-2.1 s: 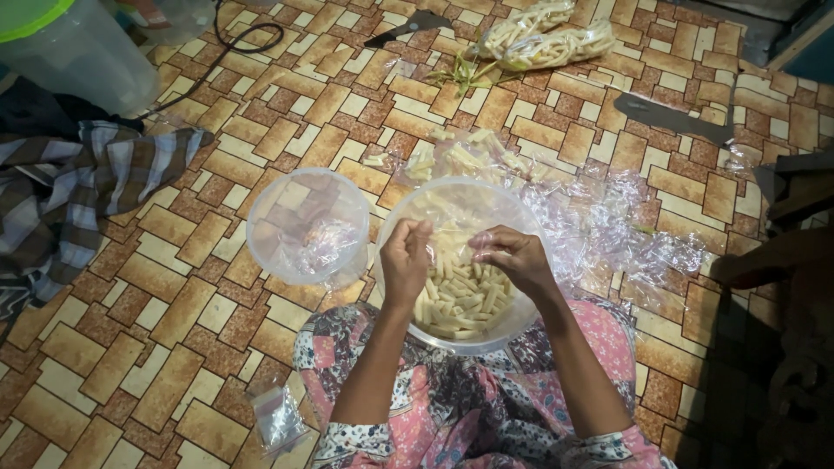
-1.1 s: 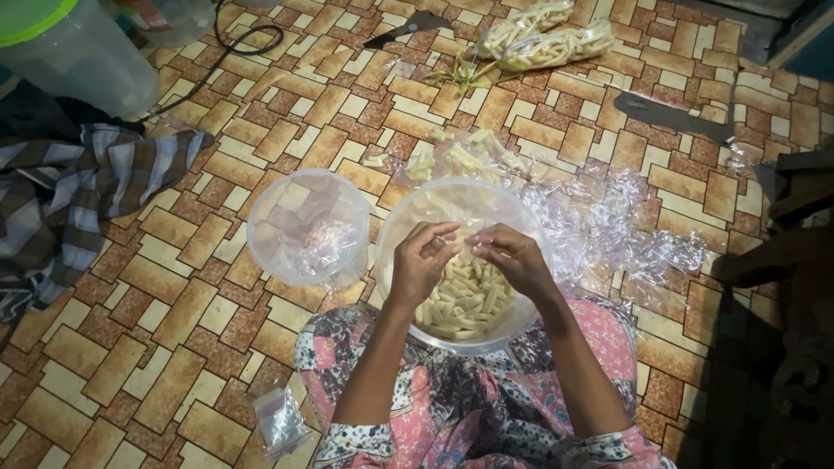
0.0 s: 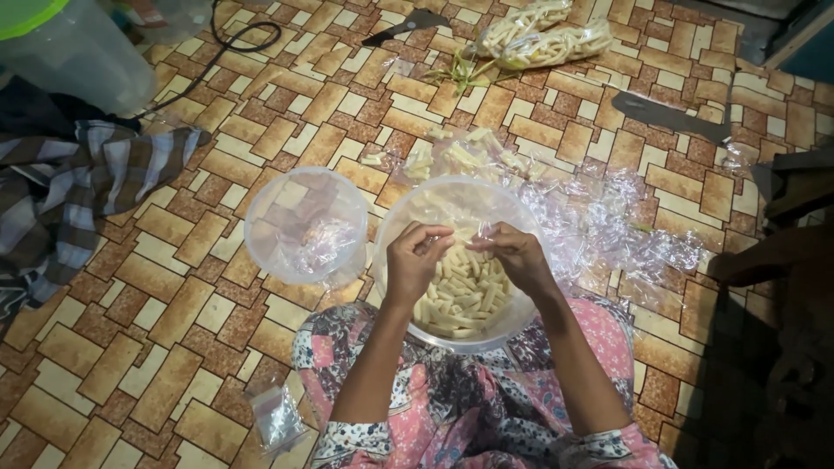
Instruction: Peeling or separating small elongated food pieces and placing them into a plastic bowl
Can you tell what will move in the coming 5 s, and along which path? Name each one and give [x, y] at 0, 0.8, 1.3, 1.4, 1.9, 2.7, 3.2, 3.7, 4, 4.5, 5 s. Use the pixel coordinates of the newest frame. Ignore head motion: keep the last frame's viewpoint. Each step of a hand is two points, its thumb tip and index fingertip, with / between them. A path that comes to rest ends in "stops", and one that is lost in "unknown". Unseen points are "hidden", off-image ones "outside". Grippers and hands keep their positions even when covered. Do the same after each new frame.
right hand: [481, 248]/[474, 245] [481, 250]/[471, 247] [477, 255]/[470, 254] [477, 254]/[470, 255] [481, 251]/[471, 245] [482, 251]/[470, 246] [479, 252]/[471, 250] [479, 253]/[471, 248] [469, 264]/[464, 243] stops

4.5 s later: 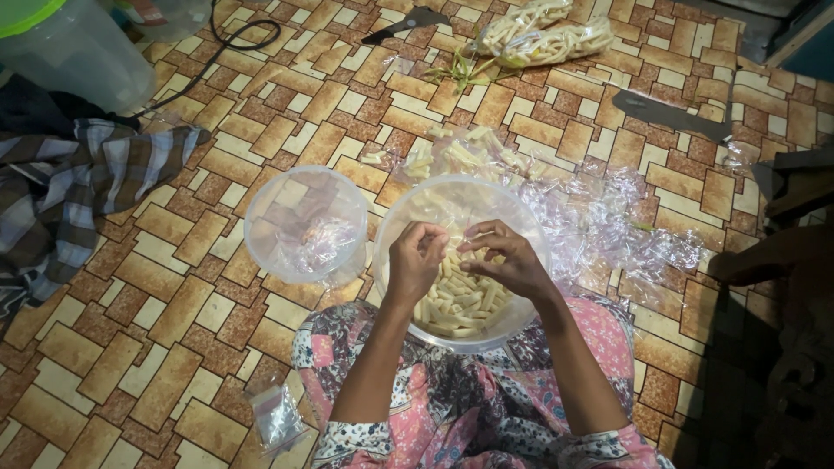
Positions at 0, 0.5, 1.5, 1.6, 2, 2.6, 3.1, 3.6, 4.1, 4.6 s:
right hand: [462, 269]/[460, 247] [464, 265]/[463, 248] [498, 208]/[481, 215] [477, 229]/[473, 221] [465, 271]/[470, 250] [469, 295]/[454, 272] [467, 282]/[460, 266] [474, 285]/[474, 275] stops

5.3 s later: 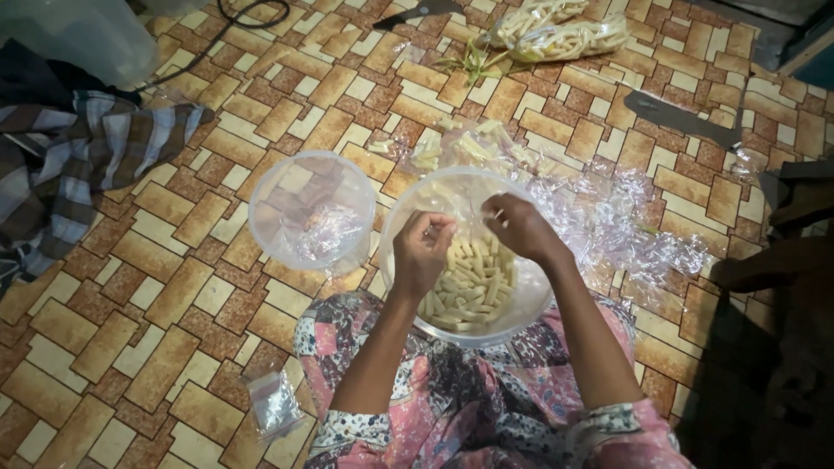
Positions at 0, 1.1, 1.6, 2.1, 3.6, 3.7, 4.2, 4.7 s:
pale yellow snack sticks: [491, 215] [492, 212] [495, 220] [493, 221] [481, 233] [482, 233] [481, 234] [474, 237]
left hand: [455, 227]/[451, 223] [453, 223]/[448, 221] [461, 226]/[454, 225] [463, 230]/[455, 229] [473, 239]/[464, 232] [474, 241]/[465, 233] [478, 245]/[467, 232] [481, 246]/[469, 232]
right hand: [493, 223]/[487, 208] [507, 221]/[507, 210] [506, 228]/[507, 215] [505, 229]/[507, 214] [498, 236]/[483, 226] [497, 234]/[482, 224] [490, 239]/[479, 224] [488, 242]/[485, 227]

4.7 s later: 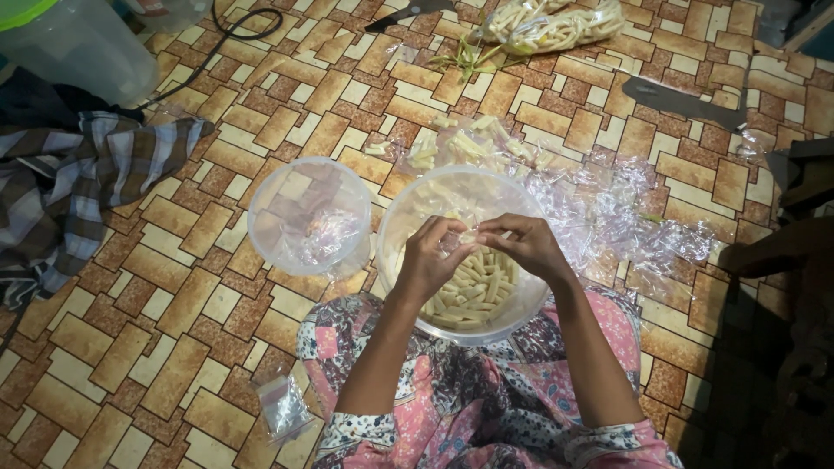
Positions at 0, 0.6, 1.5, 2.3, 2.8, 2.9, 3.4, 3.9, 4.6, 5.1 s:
small clear zip bag: [459, 237] [456, 234] [459, 234] [469, 237] [477, 233] [479, 233] [477, 232] [474, 232] [474, 225] [475, 225]
left hand: [475, 244]/[463, 231] [473, 243]/[456, 227] [472, 242]/[457, 225] [480, 247]/[475, 230] [483, 250]/[481, 226] [479, 247]/[484, 226] [474, 242]/[477, 226] [469, 240]/[474, 223] [461, 231]/[465, 226] [463, 233]/[466, 224]
right hand: [484, 240]/[481, 224] [486, 257]/[483, 216] [490, 240]/[488, 207] [487, 244]/[488, 221] [491, 236]/[490, 218] [488, 233]/[485, 219] [487, 241]/[491, 235] [485, 238]/[487, 227] [496, 220]/[499, 213] [497, 219]/[499, 211]

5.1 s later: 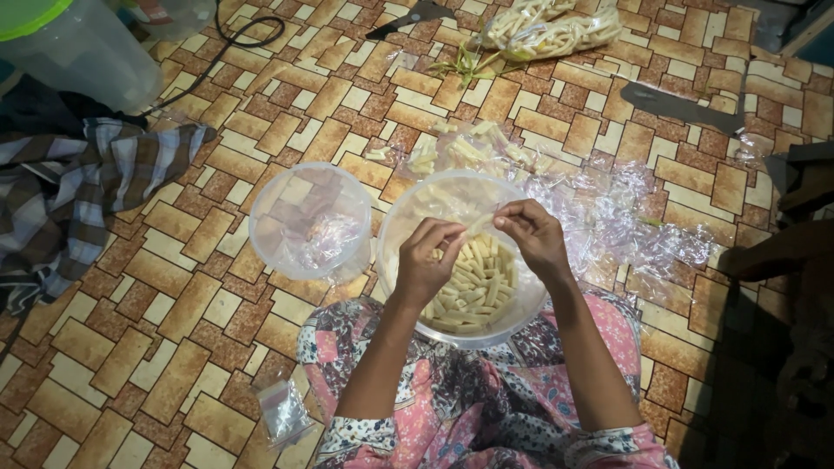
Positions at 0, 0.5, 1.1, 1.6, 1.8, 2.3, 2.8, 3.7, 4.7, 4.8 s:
left hand: [461, 236]/[465, 227] [449, 226]/[450, 219] [465, 234]/[450, 214] [470, 242]/[460, 218] [460, 236]/[457, 224] [456, 232]/[455, 226] [453, 229]/[452, 223] [470, 246]/[461, 221] stops
right hand: [496, 222]/[498, 214] [498, 219]/[498, 213] [497, 221]/[496, 218] [492, 228]/[491, 222] [495, 222]/[492, 216] [492, 224]/[491, 217] [495, 221]/[494, 216] [483, 243]/[482, 225] [487, 235]/[494, 211] [486, 236]/[493, 210]

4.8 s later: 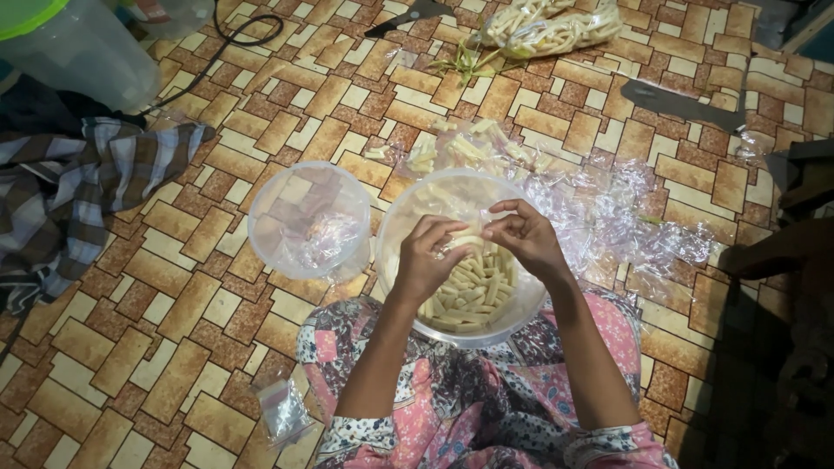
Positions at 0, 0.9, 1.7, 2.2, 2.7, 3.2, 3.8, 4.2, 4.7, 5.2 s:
left hand: [473, 248]/[465, 225] [469, 245]/[460, 224] [474, 251]/[463, 224] [475, 253]/[466, 224] [469, 248]/[463, 225] [464, 242]/[459, 230] [462, 243]/[458, 233] [455, 233]/[453, 231] [463, 241]/[456, 229] [455, 233]/[451, 229]
right hand: [486, 236]/[492, 209] [482, 258]/[480, 211] [485, 247]/[484, 211] [484, 252]/[482, 216] [482, 253]/[479, 215] [481, 254]/[477, 216] [482, 257]/[477, 216] stops

